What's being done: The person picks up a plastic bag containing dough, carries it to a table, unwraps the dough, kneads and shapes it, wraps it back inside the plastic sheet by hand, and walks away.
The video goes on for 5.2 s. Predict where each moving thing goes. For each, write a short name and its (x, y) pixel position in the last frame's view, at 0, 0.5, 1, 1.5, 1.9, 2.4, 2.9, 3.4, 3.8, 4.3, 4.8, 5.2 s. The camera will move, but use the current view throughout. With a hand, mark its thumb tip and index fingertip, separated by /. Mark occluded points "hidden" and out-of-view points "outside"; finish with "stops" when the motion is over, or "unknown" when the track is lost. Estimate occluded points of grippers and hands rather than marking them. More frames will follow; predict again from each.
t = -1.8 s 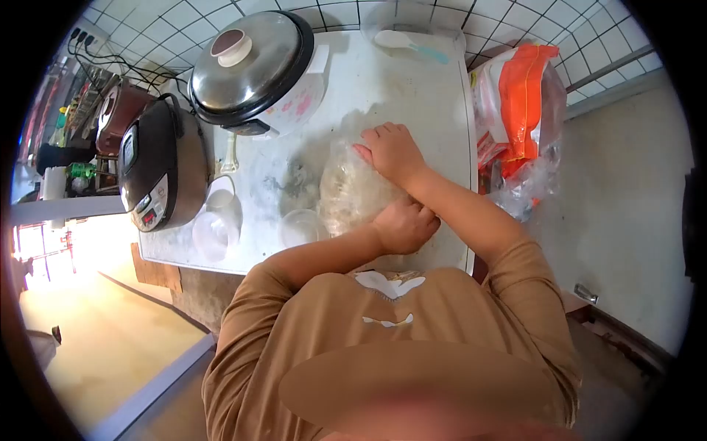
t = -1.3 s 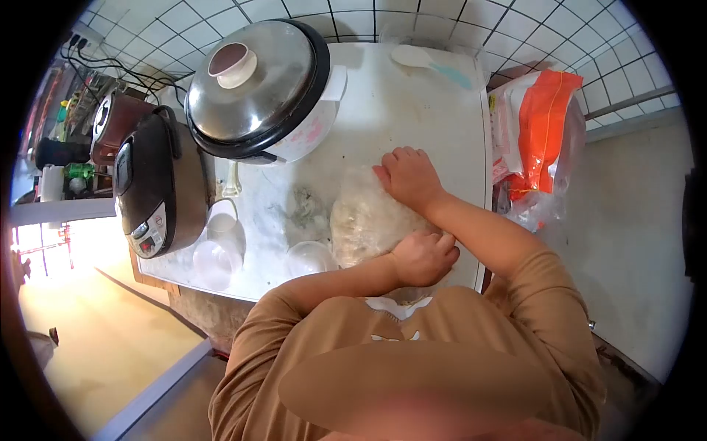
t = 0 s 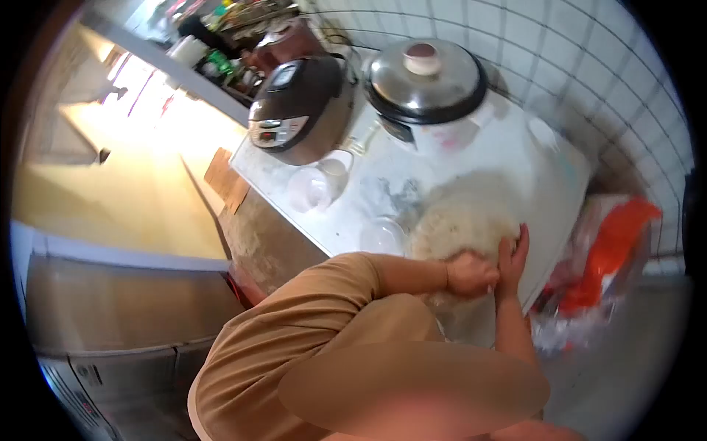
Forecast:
clear plastic bag of dough: (458, 232) (464, 261) (435, 237) (446, 276) (440, 272) (444, 261) (429, 272) (421, 277) (431, 272) (433, 268) (429, 270) (430, 275)
left hand: (481, 288)/(484, 282) (438, 226)/(451, 220) (403, 240)/(411, 229) (387, 310)/(426, 286) (427, 222)/(442, 209) (468, 220)/(471, 220) (428, 259)/(448, 243) (436, 259)/(453, 244) (433, 260)/(451, 247) (402, 240)/(425, 238) (397, 249)/(421, 237) (416, 255)/(429, 239)
right hand: (505, 240)/(520, 225) (488, 280)/(485, 278) (459, 251)/(455, 244) (476, 264)/(486, 253) (478, 288)/(479, 265) (473, 245)/(471, 247) (440, 275)/(449, 254) (435, 274)/(449, 243) (443, 270)/(446, 252) (446, 261)/(449, 246) (428, 251)/(436, 237) (434, 261)/(432, 243)

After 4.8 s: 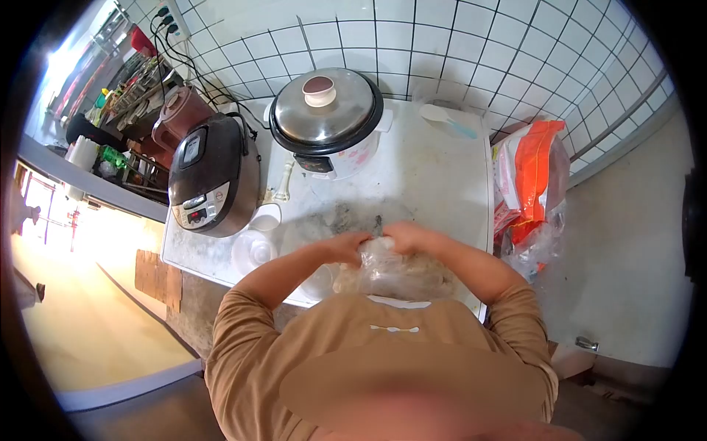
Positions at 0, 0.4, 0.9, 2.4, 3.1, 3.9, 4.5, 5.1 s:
left hand: (360, 266)/(374, 247) (379, 263)/(382, 246) (353, 271)/(360, 249) (359, 246)/(357, 237) (365, 224)/(368, 211) (415, 261)/(419, 243) (412, 252)/(416, 243) (403, 246)/(399, 238)
right hand: (387, 254)/(386, 240) (398, 259)/(387, 246) (372, 252)/(380, 239) (443, 262)/(441, 255) (435, 245)/(439, 244) (442, 285)/(439, 258) (432, 262)/(427, 249) (434, 258)/(431, 250)

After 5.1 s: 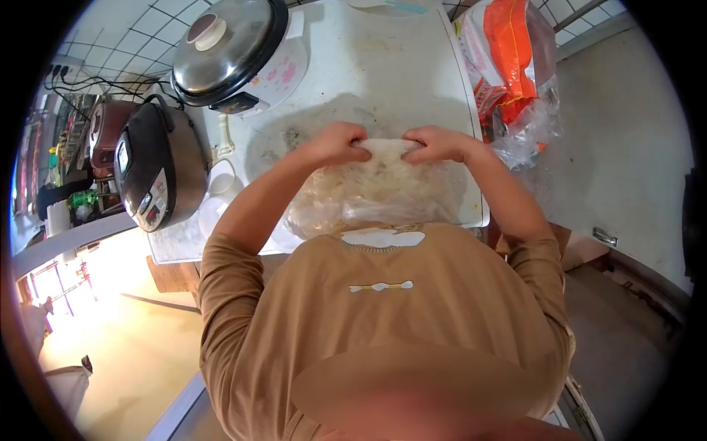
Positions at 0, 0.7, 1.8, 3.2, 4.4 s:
clear plastic bag of dough: (378, 184) (375, 189) (372, 190) (368, 196) (378, 187)
left hand: (365, 158)/(360, 148) (372, 152)/(371, 148) (324, 267)/(330, 224) (285, 186)/(284, 171) (319, 186)/(317, 178)
right hand: (407, 163)/(403, 153) (389, 164)/(391, 151) (410, 227)/(401, 212) (455, 178)/(458, 155) (438, 161)/(429, 159)

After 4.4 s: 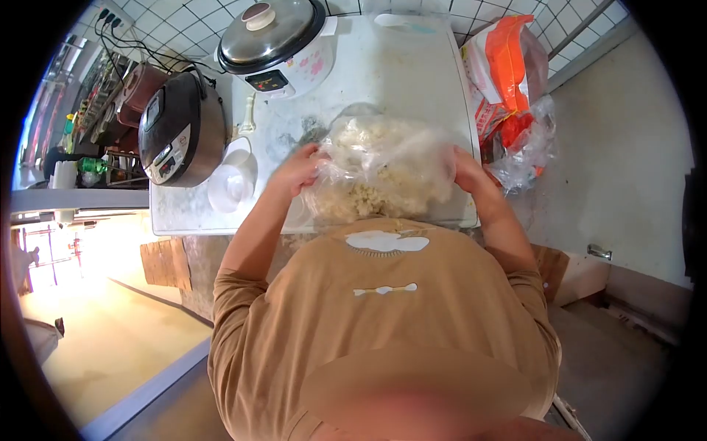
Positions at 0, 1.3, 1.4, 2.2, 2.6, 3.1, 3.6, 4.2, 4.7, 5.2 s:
clear plastic bag of dough: (381, 168) (380, 176) (381, 179) (408, 152) (416, 138) (404, 116) (401, 163) (401, 168) (378, 169) (380, 176)
left hand: (329, 158)/(328, 154) (299, 217)/(303, 210) (307, 236)/(309, 232) (181, 34)/(211, 4) outside outside (387, 41)/(385, 39) (383, 120)/(365, 117) (389, 111)/(410, 91) (377, 122)/(363, 119)
right hand: (437, 150)/(429, 151) (455, 177)/(458, 145) (458, 212)/(456, 163) (546, 69)/(527, 83) (534, 31)/(521, 56) outside/(470, 14) (381, 117)/(379, 124) (390, 88)/(374, 99) (403, 104)/(393, 95) (422, 121)/(427, 115)

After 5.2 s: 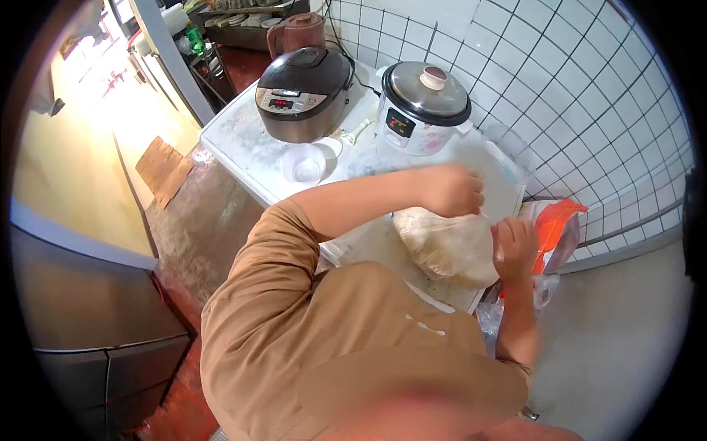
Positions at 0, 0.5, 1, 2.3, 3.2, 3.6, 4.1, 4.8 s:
clear plastic bag of dough: (447, 245) (448, 243) (474, 240) (437, 247) (437, 248) (437, 250) (441, 252) (431, 248)
left hand: (471, 212)/(464, 203) (453, 198)/(451, 201) (494, 176)/(481, 187) (444, 235)/(452, 220) (442, 240)/(447, 225) (439, 243)/(445, 227) (451, 263)/(458, 244) (464, 234)/(473, 222)
right hand: (496, 230)/(502, 227) (508, 246)/(501, 246) (544, 222)/(532, 247) (458, 246)/(467, 233) (452, 247)/(462, 235) (452, 247)/(462, 239) (463, 246)/(467, 241) (464, 255)/(457, 253)

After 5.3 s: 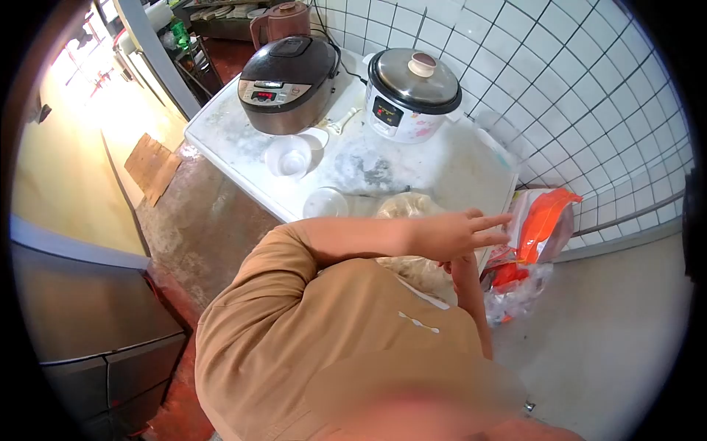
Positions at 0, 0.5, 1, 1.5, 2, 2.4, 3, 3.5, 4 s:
clear plastic bag of dough: (415, 243) (420, 237) (421, 244) (436, 247) (440, 247) (434, 245) (455, 195) (352, 186) (184, 171)
left hand: (474, 246)/(492, 240) (442, 263)/(437, 259) (442, 251)/(442, 244) (438, 246)/(441, 245) (420, 244)/(427, 242) (416, 243)/(424, 239) (258, 275)/(257, 273) (195, 287)/(194, 285) (168, 247)/(169, 247)
right hand: (446, 250)/(440, 254) (452, 254)/(453, 250) (447, 253)/(454, 250) (450, 251)/(452, 245) (454, 268)/(445, 278) (426, 270)/(429, 254) (484, 173)/(492, 163) (358, 203)/(360, 185) (179, 192)/(173, 187)

